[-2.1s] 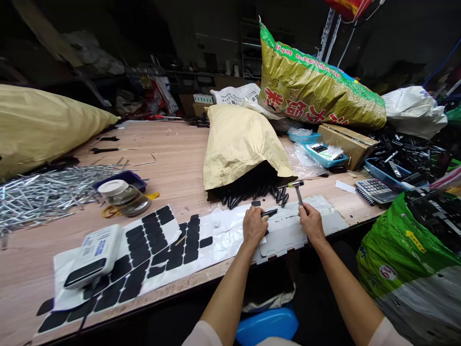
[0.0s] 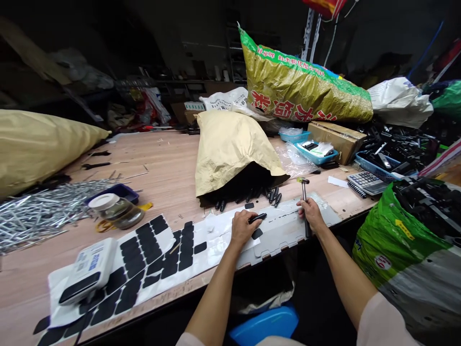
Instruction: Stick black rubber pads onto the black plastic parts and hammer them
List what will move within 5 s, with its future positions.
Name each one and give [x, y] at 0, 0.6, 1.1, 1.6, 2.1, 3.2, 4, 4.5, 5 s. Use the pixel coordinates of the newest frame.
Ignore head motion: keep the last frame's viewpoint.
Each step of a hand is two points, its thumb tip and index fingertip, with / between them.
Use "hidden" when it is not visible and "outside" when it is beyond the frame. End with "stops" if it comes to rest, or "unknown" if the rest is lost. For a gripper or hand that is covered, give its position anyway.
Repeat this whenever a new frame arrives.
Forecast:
small hammer: [305, 199] [276, 216] [292, 195] [301, 190] [302, 190] [302, 190] [273, 217] [279, 206] [296, 197]
black plastic part: [257, 218] [257, 217] [256, 217] [266, 231] hidden hidden hidden hidden hidden
left hand: [258, 219]/[258, 215] [259, 219]/[259, 215] [258, 218]/[259, 215] [265, 234]/[267, 232] [278, 281]/[278, 277] [257, 219]/[256, 214] [257, 217]/[256, 218] [257, 217]/[256, 217] [258, 227]/[258, 227]
right hand: [299, 201]/[300, 201] [281, 225]/[276, 222] [290, 198]/[289, 201] [299, 192]/[298, 193] [299, 192]/[298, 194] [299, 192]/[297, 191] [280, 224]/[274, 219] [281, 212]/[277, 211] [295, 198]/[293, 202]

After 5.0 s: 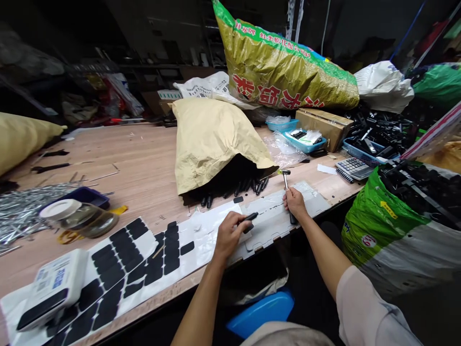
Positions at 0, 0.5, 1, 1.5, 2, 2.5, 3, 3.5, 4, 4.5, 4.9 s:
small hammer: [287, 188] [286, 188] [286, 187] [287, 187] [287, 189] [266, 212] [264, 205] [285, 191] stops
black plastic part: hidden hidden hidden [268, 185] [247, 207] [246, 207] [248, 206] [246, 209] hidden hidden hidden
left hand: [248, 221]/[249, 222] [256, 273]/[258, 274] [273, 204]/[273, 203] [268, 188]/[268, 186] [248, 209]/[249, 204] [250, 208]/[250, 203] [250, 208]/[250, 204] [245, 210]/[247, 207] [251, 278]/[256, 270] [266, 198]/[267, 194] [260, 196]/[260, 195]
right hand: [285, 189]/[283, 194] [285, 189]/[284, 196] [285, 189]/[284, 196] [285, 189]/[284, 195] [285, 193]/[284, 198] [270, 217]/[264, 213] [267, 214]/[263, 213] [284, 192]/[284, 199] stops

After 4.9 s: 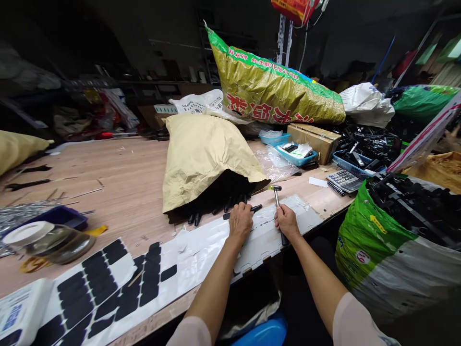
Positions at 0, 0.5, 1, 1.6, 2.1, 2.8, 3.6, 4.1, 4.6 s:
small hammer: [278, 205] [277, 209] [256, 234] [261, 217] [275, 205] stops
black plastic part: [254, 210] [241, 229] [238, 229] [242, 227] [259, 303] hidden hidden hidden hidden
black plastic part: hidden hidden hidden hidden hidden hidden [201, 227] [234, 226] [241, 226]
left hand: [251, 212]/[251, 210] [239, 232]/[240, 225] [239, 231]/[239, 228] [240, 232]/[240, 228] [254, 307]/[258, 295] [207, 211]/[203, 214] [203, 231]/[200, 231] [234, 229]/[232, 226] [241, 228]/[240, 225]
right hand: [276, 207]/[276, 213] [274, 215]/[272, 214] [262, 242]/[256, 234] [264, 225]/[261, 223] [273, 208]/[273, 214] stops

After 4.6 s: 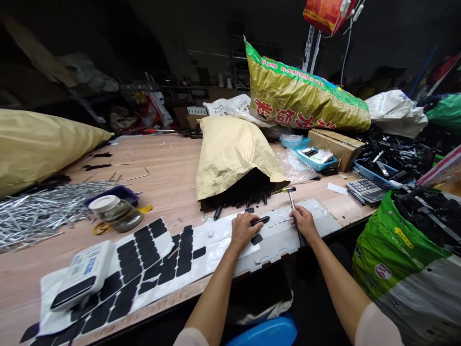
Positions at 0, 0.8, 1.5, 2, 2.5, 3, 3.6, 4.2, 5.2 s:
small hammer: [293, 207] [275, 222] [296, 202] [298, 203] [297, 202] [297, 202] [293, 206] [281, 221] [301, 202]
black plastic part: [218, 212] [218, 212] [218, 212] [218, 212] [229, 214] [242, 215] [265, 219] [265, 218] [288, 273]
left hand: [261, 223]/[260, 220] [260, 222]/[260, 221] [262, 225]/[261, 223] [259, 291]/[262, 286] [229, 213]/[224, 209] [242, 218]/[240, 216] [264, 222]/[263, 220] [264, 222]/[263, 221] [281, 271]/[283, 264]
right hand: [291, 210]/[290, 211] [282, 233]/[275, 219] [294, 205]/[293, 203] [294, 205]/[294, 204] [294, 206]/[294, 204] [294, 205]/[294, 204] [294, 211]/[291, 215] [287, 231]/[281, 222] [298, 204]/[298, 207]

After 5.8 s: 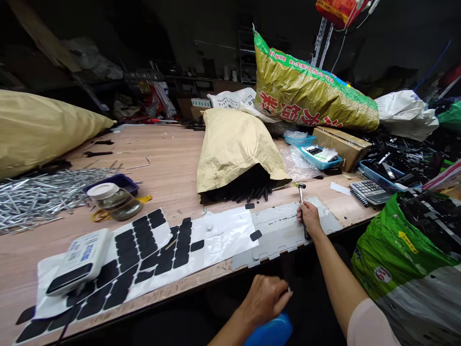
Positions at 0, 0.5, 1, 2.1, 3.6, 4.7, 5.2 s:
small hammer: [302, 202] [302, 202] [302, 203] [278, 222] [307, 200] [304, 203] [286, 219]
black plastic part: hidden [249, 196] [267, 216] [261, 216] hidden hidden hidden
left hand: [287, 292]/[285, 297] [250, 199]/[247, 200] [266, 219]/[265, 216] [263, 219]/[264, 216] [257, 207]/[258, 205] [266, 219]/[265, 216] [267, 217]/[266, 214]
right hand: [299, 204]/[299, 205] [299, 204]/[298, 205] [299, 204]/[298, 205] [286, 232]/[280, 222] [303, 201]/[303, 204] [302, 205]/[301, 208] [289, 229]/[284, 219]

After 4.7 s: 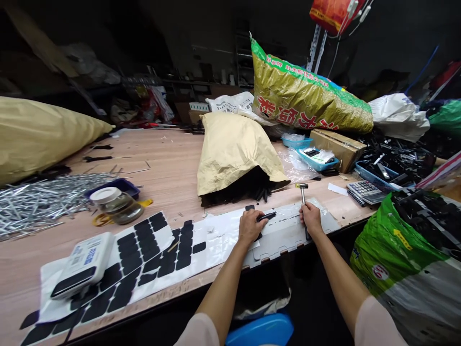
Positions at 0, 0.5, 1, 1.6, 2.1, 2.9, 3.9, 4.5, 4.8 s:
small hammer: [303, 202] [286, 218] [280, 220] [301, 198] [302, 199] [302, 198] [284, 215] [278, 217] [282, 212]
black plastic part: hidden hidden hidden hidden hidden [239, 200] [266, 216] stops
left hand: [266, 218]/[265, 216] [267, 217]/[266, 214] [266, 217]/[265, 215] [266, 216]/[264, 215] [264, 291]/[265, 285] [240, 202]/[237, 202] [266, 218]/[265, 216] stops
right hand: [301, 204]/[301, 207] [289, 228]/[284, 218] [285, 228]/[280, 220] [297, 199]/[298, 204] [299, 199]/[298, 203] [299, 199]/[298, 203] [290, 222]/[285, 219] [285, 228]/[279, 219] [285, 219]/[282, 216]

